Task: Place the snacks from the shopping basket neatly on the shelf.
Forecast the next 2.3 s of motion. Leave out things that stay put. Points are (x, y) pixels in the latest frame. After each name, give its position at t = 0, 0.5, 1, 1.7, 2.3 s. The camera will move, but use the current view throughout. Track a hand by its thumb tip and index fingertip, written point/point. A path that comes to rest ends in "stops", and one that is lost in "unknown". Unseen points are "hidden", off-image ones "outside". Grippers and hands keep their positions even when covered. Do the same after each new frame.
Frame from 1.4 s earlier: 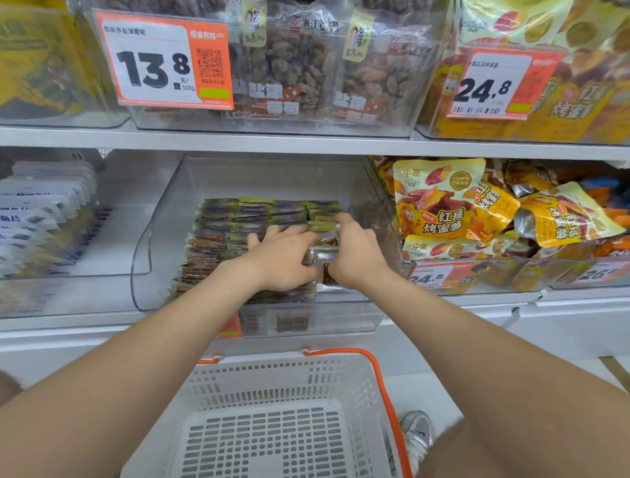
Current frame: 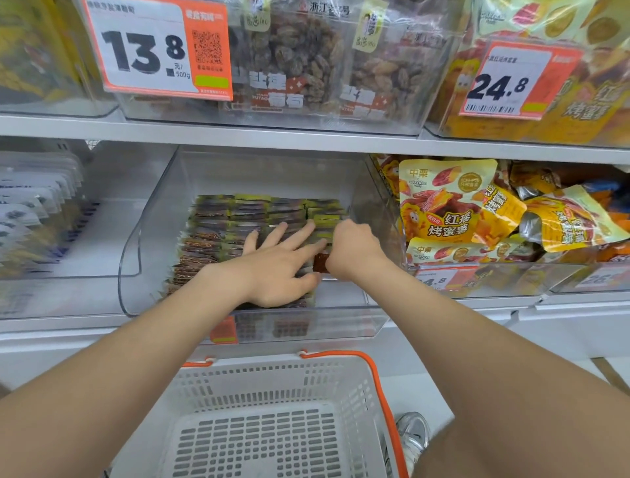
left hand: (319, 272)/(327, 235) (316, 270)/(298, 223) (289, 287)/(285, 239) (268, 257)/(244, 221) (233, 336)/(219, 309)
right hand: (332, 257)/(345, 240) (338, 214)/(343, 210) (329, 271)/(342, 230) (269, 261)/(289, 226) (287, 326)/(294, 313)

